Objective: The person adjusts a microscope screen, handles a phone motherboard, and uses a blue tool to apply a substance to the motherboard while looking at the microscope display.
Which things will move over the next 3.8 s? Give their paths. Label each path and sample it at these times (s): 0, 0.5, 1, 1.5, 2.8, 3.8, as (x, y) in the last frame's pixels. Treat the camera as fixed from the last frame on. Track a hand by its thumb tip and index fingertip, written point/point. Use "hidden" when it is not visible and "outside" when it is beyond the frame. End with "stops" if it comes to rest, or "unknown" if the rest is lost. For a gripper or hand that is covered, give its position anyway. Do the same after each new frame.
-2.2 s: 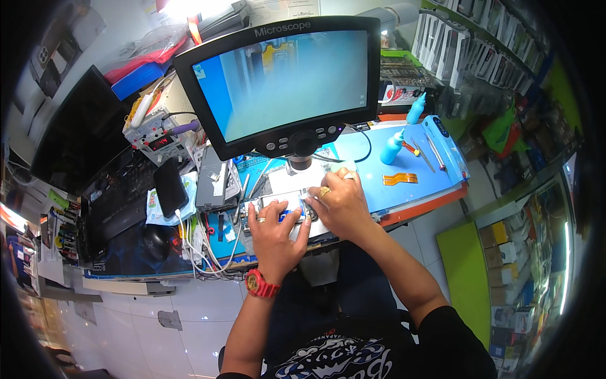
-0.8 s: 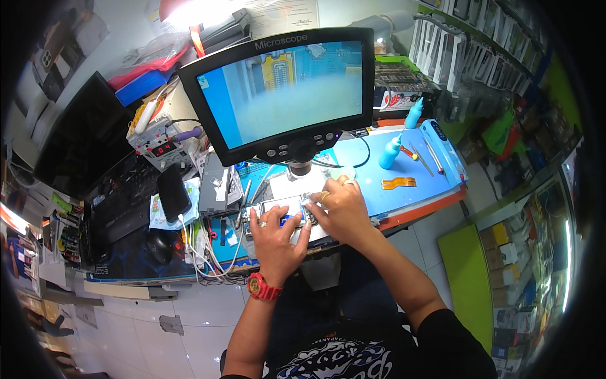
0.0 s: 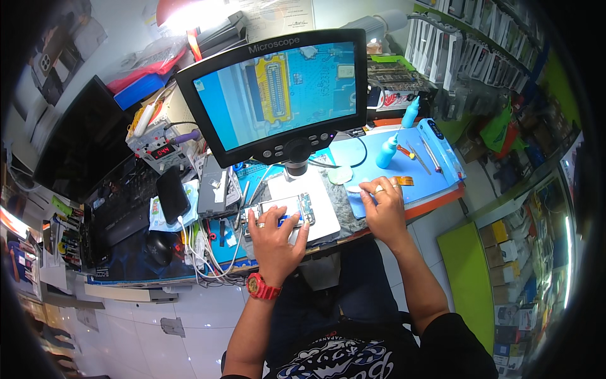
white and red toothbrush: (366, 191) (367, 195) (371, 190) (384, 186) (405, 192) (407, 197)
left hand: (303, 228)/(297, 218) (303, 228)/(296, 218) (306, 228)/(295, 214) (287, 245)/(272, 230) (99, 203)/(101, 200) (103, 197)/(104, 199)
right hand: (362, 193)/(360, 188) (367, 198)/(364, 193) (373, 196)/(373, 182) (386, 191)/(386, 179) (408, 198)/(408, 187) (408, 202)/(407, 193)

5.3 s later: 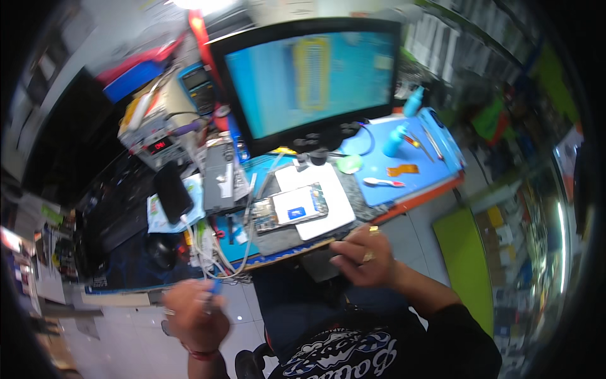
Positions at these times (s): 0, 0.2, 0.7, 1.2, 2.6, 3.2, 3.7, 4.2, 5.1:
blue double-ended cleaning brush: (214, 289) (356, 285) (434, 169) (419, 159) (362, 195) (397, 148) (400, 154) (415, 181) (328, 172)
light blue squeeze bottle: (394, 141) (394, 141) (394, 141) (394, 141) (347, 186) (387, 136) (393, 143) stops
left hand: (206, 293)/(194, 285) (347, 294)/(352, 285) (315, 235)/(303, 215) (320, 234)/(305, 217) (322, 233)/(308, 212) (331, 238)/(305, 208) (331, 236)/(305, 207) (327, 234)/(305, 205) (330, 234)/(310, 205)
right hand: (340, 259)/(338, 242) (328, 294)/(321, 272) (418, 157)/(431, 141) (403, 150)/(417, 134) (363, 187)/(346, 180) (382, 150)/(388, 133) (386, 152)/(397, 134) (395, 181)/(391, 170) (318, 185)/(322, 188)

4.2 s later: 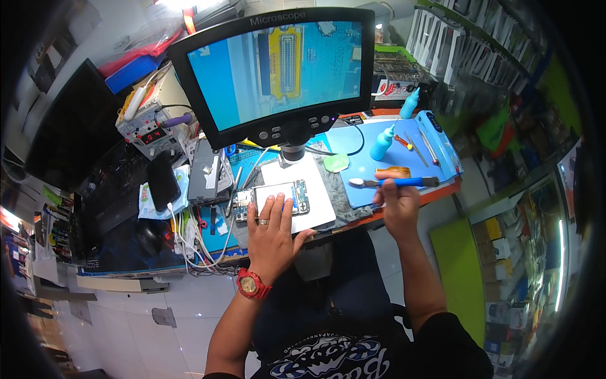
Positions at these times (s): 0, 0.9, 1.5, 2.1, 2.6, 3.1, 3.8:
blue double-ended cleaning brush: (401, 182) (311, 168) (326, 159) (318, 162) stops
right hand: (379, 180)/(377, 169) (300, 181)/(305, 185) (309, 176)/(308, 176) (302, 178)/(307, 178) stops

